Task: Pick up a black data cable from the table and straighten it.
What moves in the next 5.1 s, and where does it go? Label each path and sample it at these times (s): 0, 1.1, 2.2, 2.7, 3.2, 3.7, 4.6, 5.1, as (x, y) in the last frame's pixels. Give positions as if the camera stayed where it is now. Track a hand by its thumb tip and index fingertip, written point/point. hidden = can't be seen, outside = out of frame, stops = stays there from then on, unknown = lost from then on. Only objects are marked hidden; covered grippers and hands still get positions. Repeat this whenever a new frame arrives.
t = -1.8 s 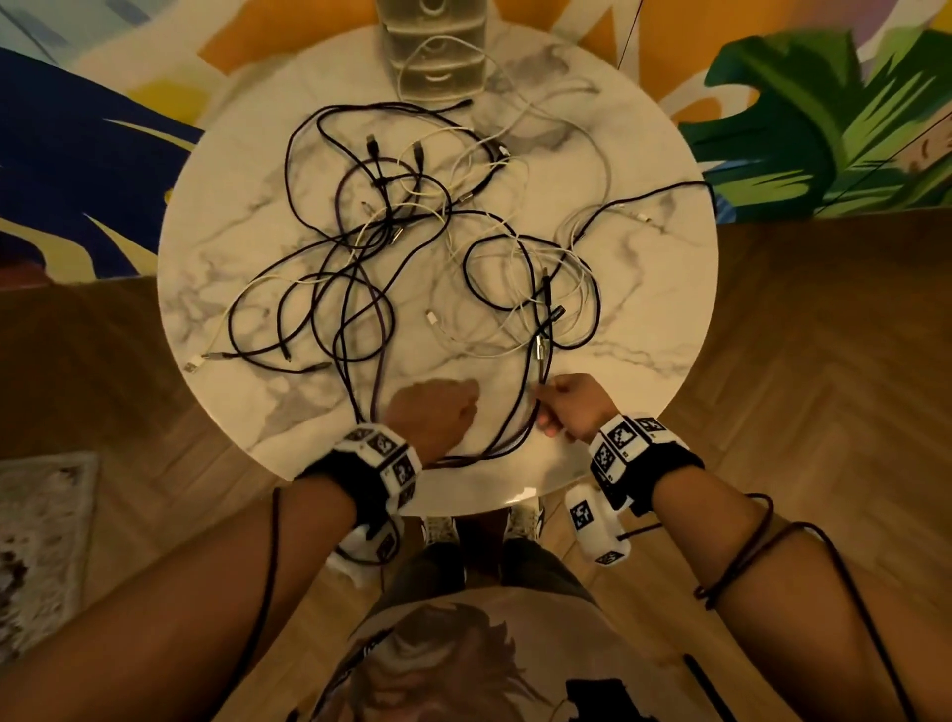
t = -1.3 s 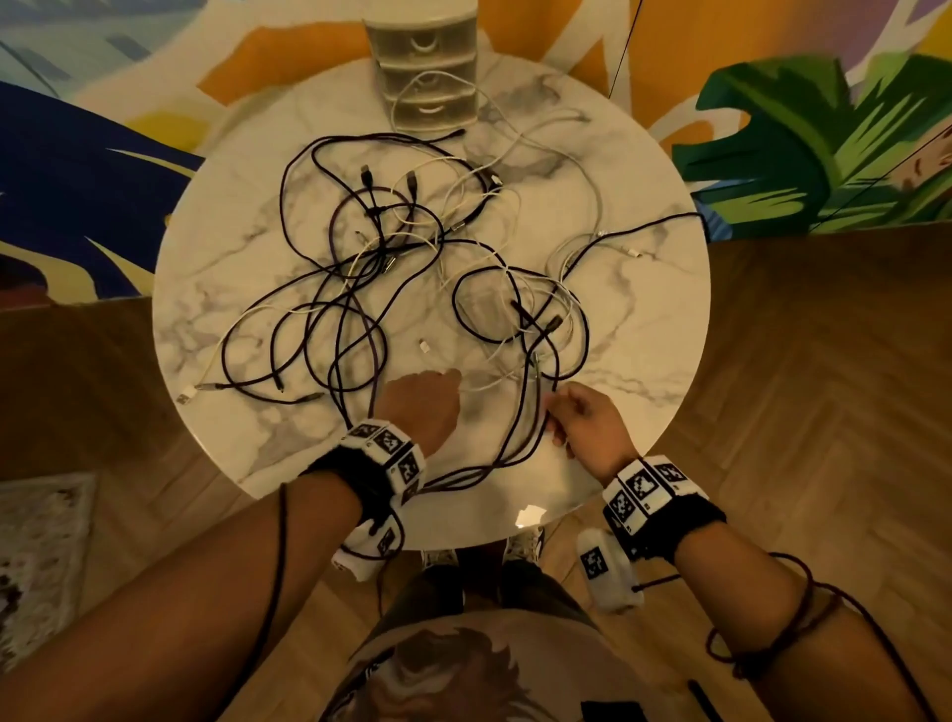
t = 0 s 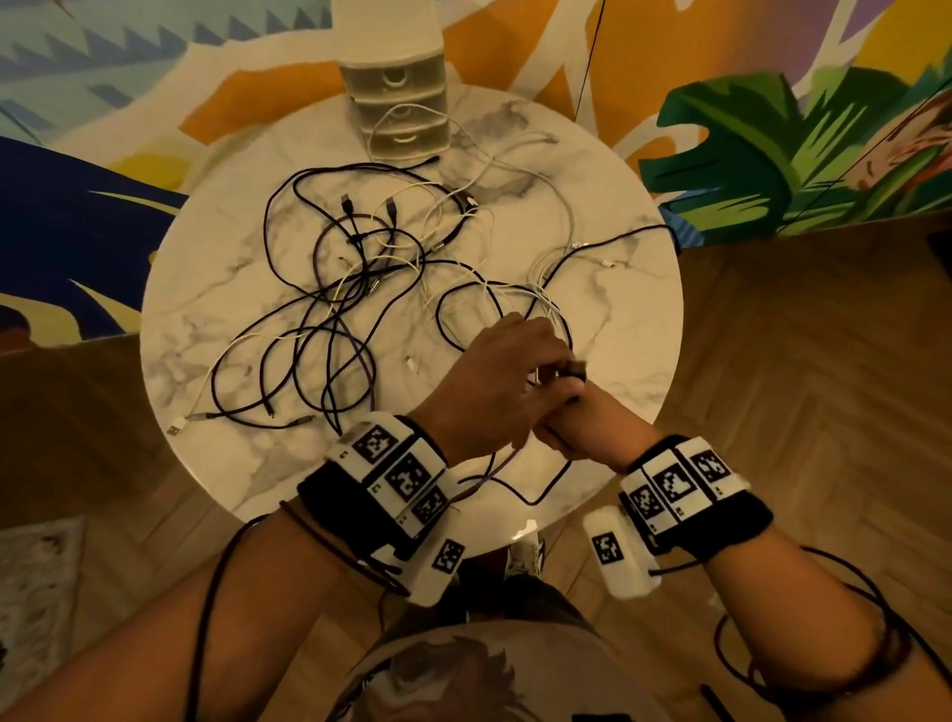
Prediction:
black data cable: (535, 491) (481, 419) (455, 412) (465, 345) (587, 437) (677, 450) (792, 510) (913, 373)
left hand: (575, 380)/(566, 377) (522, 435)/(524, 418) (415, 411)/(416, 412) (386, 383)/(372, 410) (537, 529)/(518, 512) (603, 527)/(543, 527) (882, 401)/(826, 363) outside
right hand: (535, 410)/(529, 427) (512, 359)/(491, 403) (536, 360)/(498, 403) (657, 233)/(635, 262) (701, 230)/(685, 258) (785, 371)/(779, 378) (844, 329)/(857, 381) (816, 361)/(864, 392)

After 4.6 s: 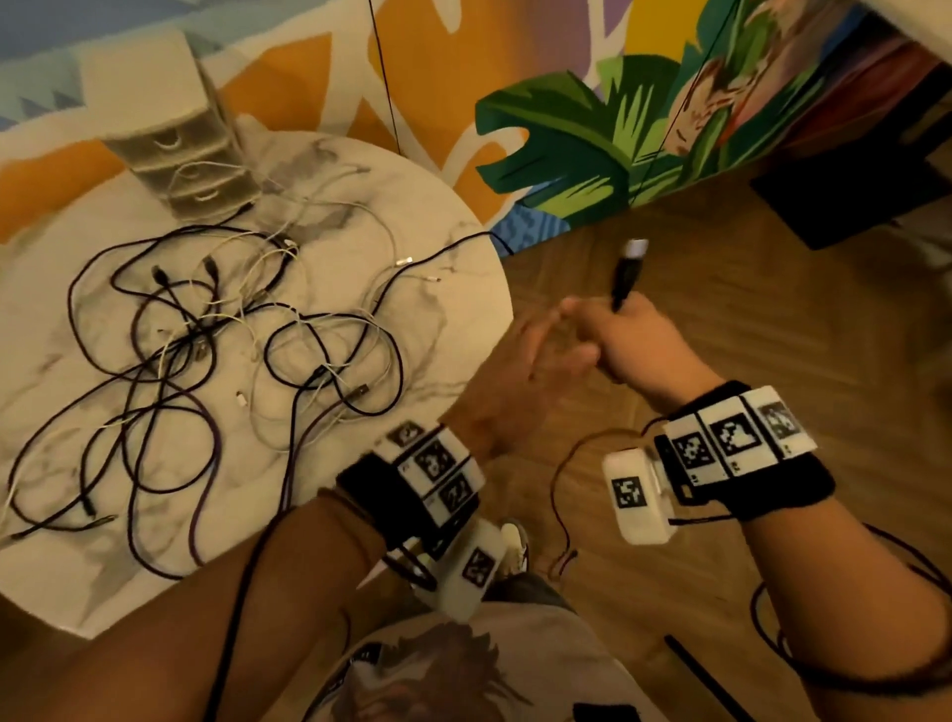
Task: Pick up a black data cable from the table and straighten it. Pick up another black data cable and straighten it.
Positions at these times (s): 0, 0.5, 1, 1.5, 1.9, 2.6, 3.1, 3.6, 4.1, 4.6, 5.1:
black data cable: (562, 464) (629, 317) (637, 301) (615, 319) (603, 285) (601, 349) (581, 367) (573, 394) (520, 421) (486, 423) (468, 451)
dark braided data cable with silver plug: (193, 536) (193, 536) (193, 536) (193, 536) (193, 536) (193, 536) (193, 536) (193, 536) (193, 536) (278, 469) (378, 472)
left hand: (596, 349)/(573, 324) (692, 201)/(683, 240) (708, 141)/(656, 159) (639, 237)/(618, 250) (584, 197)/(561, 198) (648, 288)/(630, 313) (608, 287)/(602, 289) (403, 390)/(402, 395) (360, 433)/(353, 422) (329, 405)/(320, 407) (369, 383)/(367, 396)
right hand: (570, 292)/(582, 336) (594, 321)/(623, 340) (609, 345)/(628, 358) (586, 327)/(603, 360) (638, 316)/(633, 372) (644, 313)/(627, 293) (552, 313)/(550, 323) (524, 309)/(513, 341) (491, 356)/(486, 388) (448, 369)/(444, 400) (381, 371)/(380, 401)

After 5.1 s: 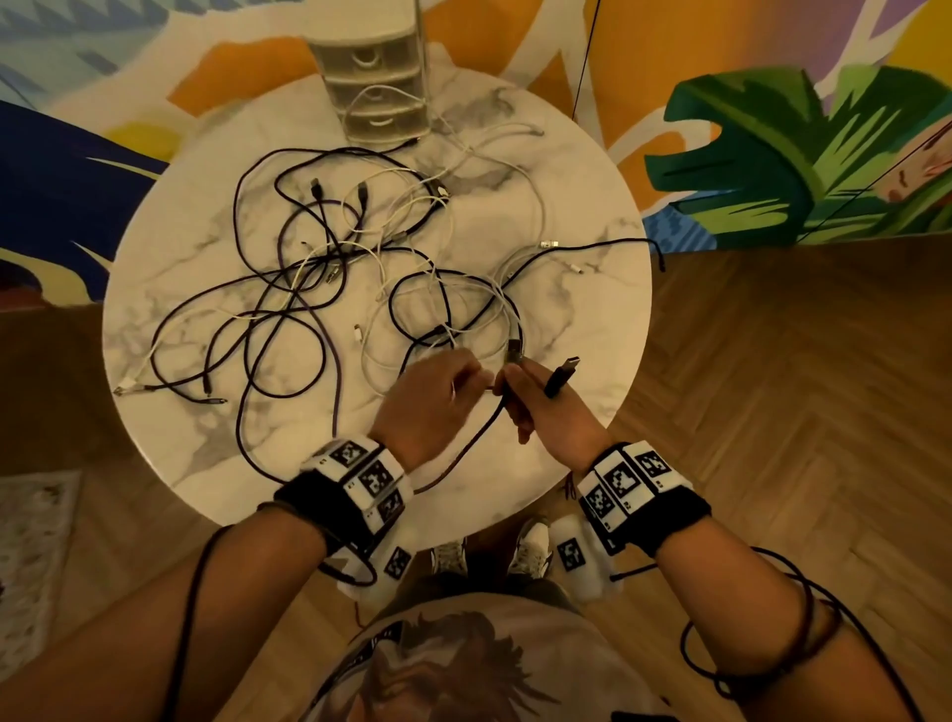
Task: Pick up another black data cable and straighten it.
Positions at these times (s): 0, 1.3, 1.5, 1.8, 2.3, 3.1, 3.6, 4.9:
black data cable: (568, 479) (596, 429) (559, 352) (573, 353) (548, 364) (593, 399) (610, 394) (799, 467)
dark braided data cable with silver plug: (461, 454) (419, 380) (430, 352) (446, 407) (422, 409) (416, 291) (486, 304) outside
left hand: (491, 372)/(483, 384) (371, 371)/(362, 384) (451, 339)/(427, 356) (480, 393)/(473, 400) (470, 401)/(469, 399) (317, 286)/(316, 297) (459, 379)/(469, 431) (892, 357)/(894, 387)
right hand: (505, 364)/(495, 394) (619, 296)/(613, 352) (510, 321)/(498, 392) (527, 325)/(487, 342) (492, 344)/(456, 367) (636, 274)/(580, 306) (656, 285)/(600, 310) (892, 326)/(803, 354)

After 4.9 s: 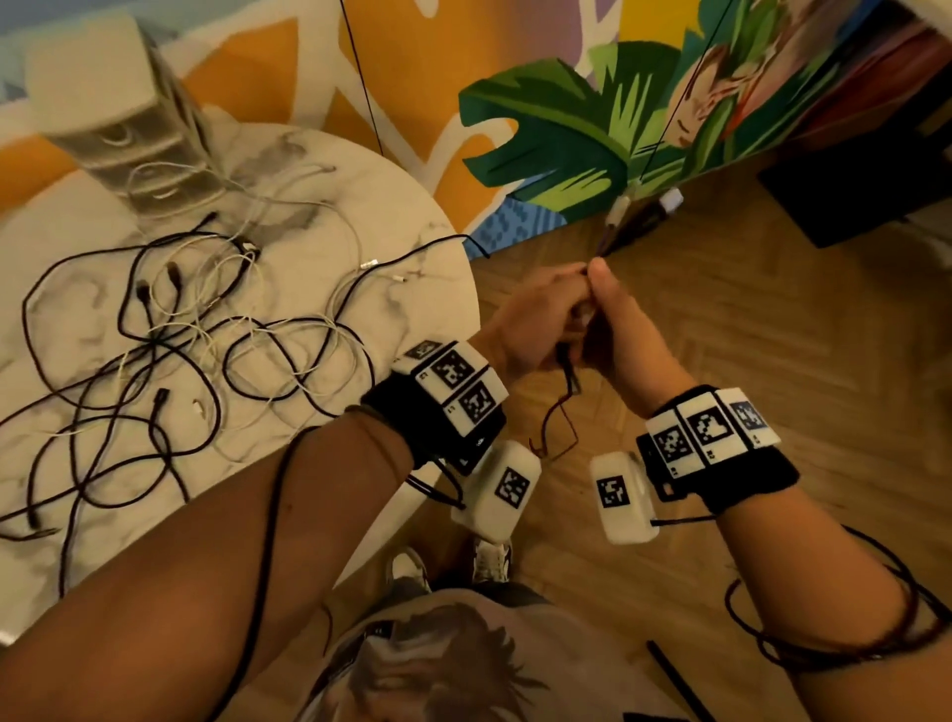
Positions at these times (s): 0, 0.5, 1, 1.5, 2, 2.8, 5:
black data cable: (562, 395) (576, 347) (591, 412) (598, 304) (576, 310) (578, 335) (518, 451)
dark braided data cable with silver plug: (571, 387) (573, 340) (594, 418) (596, 297) (575, 303) (578, 329) (515, 462)
left hand: (597, 280)/(594, 304) (623, 181)/(577, 217) (618, 303)/(590, 337) (597, 81)/(573, 145) (588, 6)/(556, 61) (607, 254)/(579, 286) (532, 355)/(541, 331)
right hand: (574, 256)/(542, 299) (582, 400)/(595, 417) (561, 343)/(563, 348) (584, 387)/(600, 402) (583, 445)/(598, 451) (551, 342)/(559, 367) (483, 385)/(470, 394)

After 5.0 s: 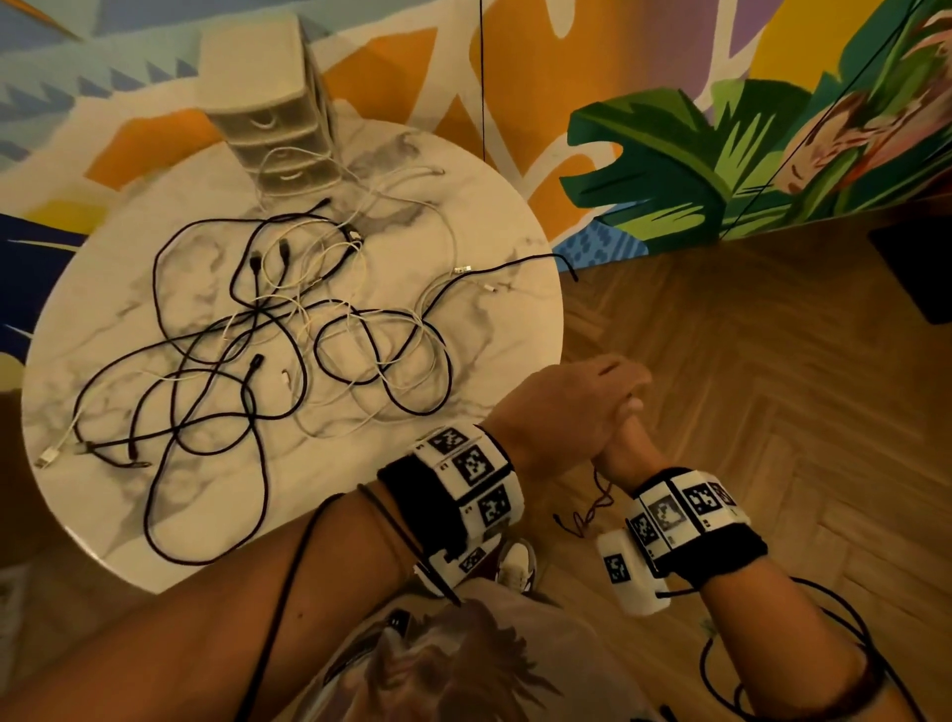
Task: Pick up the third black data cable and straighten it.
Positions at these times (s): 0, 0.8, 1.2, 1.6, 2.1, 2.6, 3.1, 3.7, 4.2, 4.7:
black data cable: (599, 488) (563, 387) (563, 430) (565, 431) (536, 394) (555, 398) (553, 341) (524, 322) (525, 392) (522, 408)
dark braided data cable with silver plug: (595, 499) (563, 379) (555, 441) (558, 440) (530, 395) (550, 403) (552, 348) (516, 308) (524, 402) (522, 420)
black data cable: (350, 314) (398, 405) (445, 305) (447, 305) (455, 319) (445, 300) (438, 348) (473, 390) (448, 391) (453, 383)
left hand: (636, 396)/(648, 372) (401, 417)/(383, 409) (450, 307)/(442, 295) (446, 302)/(436, 303) (450, 336)/(448, 322) (444, 300)/(432, 298) (433, 346)/(431, 345) (486, 247)/(485, 263) (509, 274)/(511, 270) (475, 252)/(485, 235)
right hand: (567, 412)/(557, 420) (531, 385)/(508, 407) (561, 373)/(538, 402) (549, 355)/(525, 381) (526, 317)/(494, 322) (558, 318)/(529, 340) (551, 221)/(529, 244) (477, 312)/(465, 353) (468, 300)/(457, 327) (492, 275)/(468, 297)

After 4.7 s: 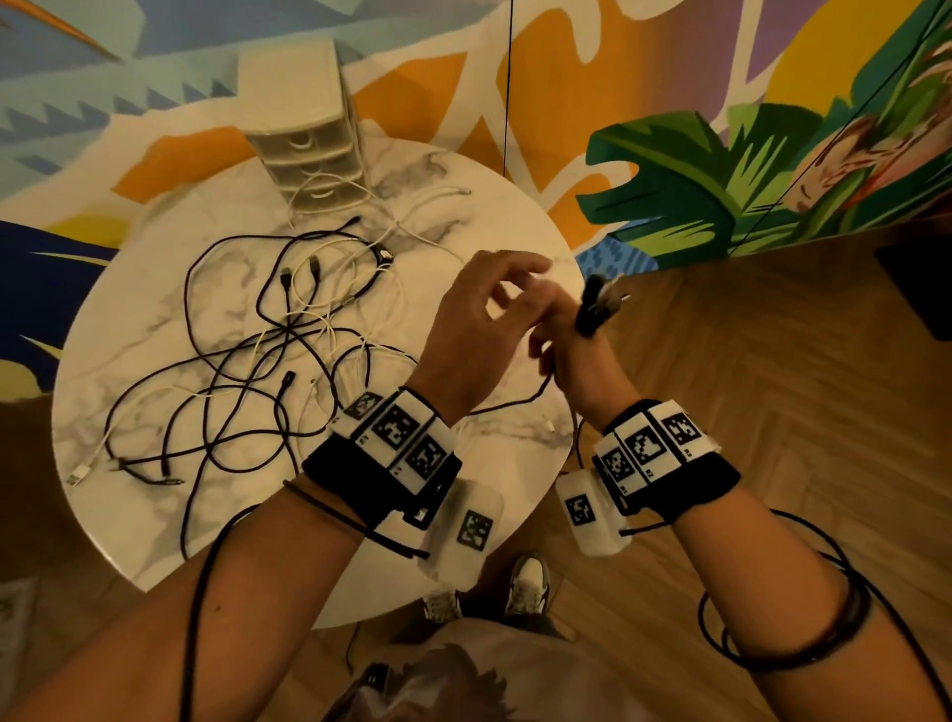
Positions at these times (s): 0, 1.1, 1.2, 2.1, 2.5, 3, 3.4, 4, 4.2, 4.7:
black data cable: (577, 435) (609, 320) (527, 360) (581, 424) (604, 398) (525, 351) (566, 409) (535, 357) (502, 359) (553, 411)
dark braided data cable with silver plug: (577, 447) (615, 308) (532, 338) (575, 443) (589, 421) (531, 338) (565, 427) (543, 346) (509, 346) (552, 430)
black data cable: (498, 406) (456, 312) (485, 332) (451, 395) (465, 372) (477, 392) (442, 299) (485, 302) (548, 331) (454, 314)
left hand: (541, 283)/(547, 265) (425, 320)/(415, 336) (474, 337)/(464, 341) (369, 384)/(373, 363) (405, 429)/(405, 446) (472, 391)/(459, 409) (352, 295)/(364, 308) (431, 355)/(413, 385) (481, 398)/(478, 399) (371, 326)/(368, 344)
right hand: (547, 302)/(523, 323) (572, 272)/(556, 328) (486, 327)/(483, 389) (567, 293)/(541, 343) (647, 252)/(618, 290) (488, 338)/(452, 372) (576, 258)/(527, 303) (496, 334)/(454, 376) (457, 355)/(445, 389) (561, 256)/(533, 303)

